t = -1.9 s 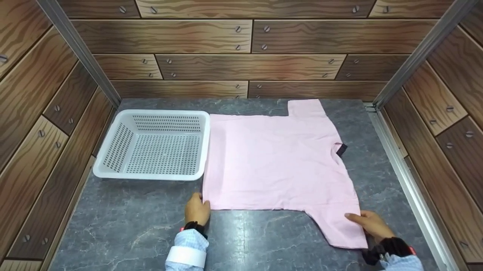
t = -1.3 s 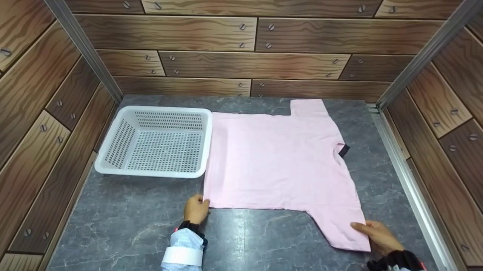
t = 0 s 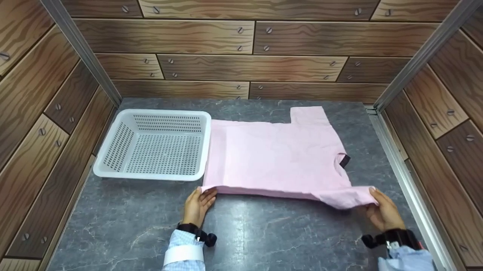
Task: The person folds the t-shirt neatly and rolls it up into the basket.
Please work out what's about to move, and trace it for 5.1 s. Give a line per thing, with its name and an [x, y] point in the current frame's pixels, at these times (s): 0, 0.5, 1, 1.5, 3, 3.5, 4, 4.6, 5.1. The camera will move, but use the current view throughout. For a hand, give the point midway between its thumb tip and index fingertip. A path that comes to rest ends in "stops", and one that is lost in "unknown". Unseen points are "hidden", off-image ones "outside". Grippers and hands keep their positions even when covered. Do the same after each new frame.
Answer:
pink t-shirt: [279, 160] [279, 159] [279, 159] [280, 159] [280, 160] [281, 165] [281, 168] [281, 169] [282, 174]
left hand: [213, 189] [216, 183] [216, 182] [214, 182] [210, 189] [208, 193] [211, 194] [238, 190] [237, 196]
right hand: [369, 189] [352, 170] [343, 162] [349, 166] [358, 192] [362, 200] [363, 201] [324, 188] [324, 196]

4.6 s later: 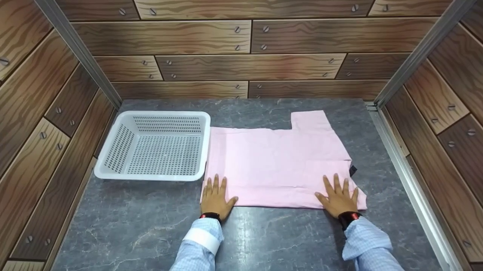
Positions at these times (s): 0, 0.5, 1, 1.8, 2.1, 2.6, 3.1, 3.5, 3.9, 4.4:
pink t-shirt: [281, 167] [282, 172] [283, 179] [284, 186] stops
left hand: [238, 189] [237, 195] [236, 205] [236, 209] [237, 197] unknown
right hand: [325, 186] [325, 194] [326, 203] [328, 209] [330, 196] [314, 187] [314, 189] [326, 181] [350, 168] [349, 163]

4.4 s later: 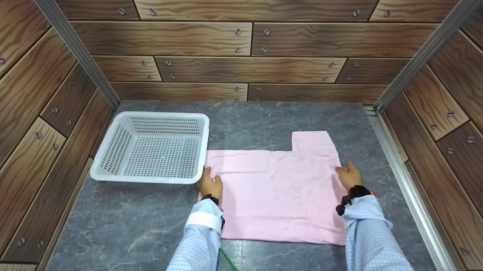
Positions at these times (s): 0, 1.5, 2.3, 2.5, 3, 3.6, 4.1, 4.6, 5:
pink t-shirt: [282, 193] [283, 195] [285, 205] [285, 209] [285, 211] [284, 210] [283, 210] [283, 208] [283, 205]
left hand: [221, 174] [231, 177] [223, 177] [220, 187] [227, 198] [221, 200] [210, 188] [220, 185] [220, 182]
right hand: [348, 168] [344, 169] [359, 182] [358, 192] [353, 194] [357, 193] [358, 191] [359, 187] [358, 195]

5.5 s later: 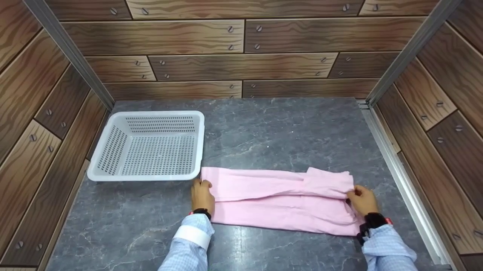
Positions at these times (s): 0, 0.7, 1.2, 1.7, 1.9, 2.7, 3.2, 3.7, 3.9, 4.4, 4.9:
left hand: [218, 190] [243, 198] stops
right hand: [352, 192] [354, 181] [354, 189] [344, 211] [337, 197] [330, 210] [329, 232] [308, 216] [302, 220] [315, 213] [314, 197]

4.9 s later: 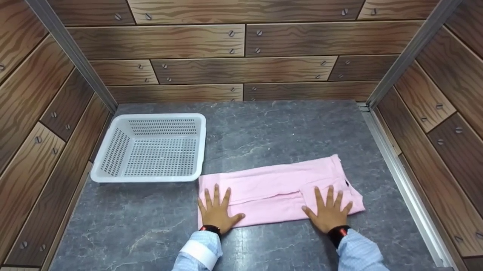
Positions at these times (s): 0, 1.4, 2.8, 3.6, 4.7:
pink t-shirt: [276, 193] [275, 183] [271, 174] [273, 171] [269, 169]
left hand: [244, 203] [241, 196] [251, 207] [255, 204] [262, 211]
right hand: [315, 199] [276, 202] [283, 185] [273, 184] [267, 196]

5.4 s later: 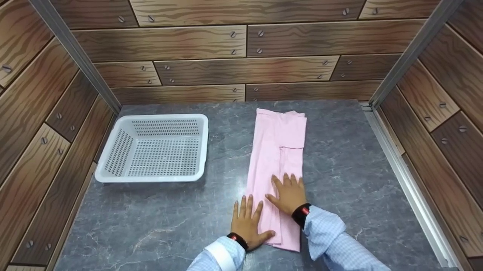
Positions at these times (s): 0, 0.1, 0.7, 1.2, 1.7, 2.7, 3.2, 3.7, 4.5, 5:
pink t-shirt: [277, 173] [277, 173] [271, 171] [267, 169] [272, 171] [266, 166] stops
left hand: [275, 218] [276, 218] [281, 221] [278, 217] [283, 222] [280, 215] [259, 203] [252, 208] [249, 215] [249, 222]
right hand: [276, 189] [276, 187] [270, 185] [266, 183] [267, 181] [261, 178] [293, 180] [297, 208] [300, 218] [295, 225]

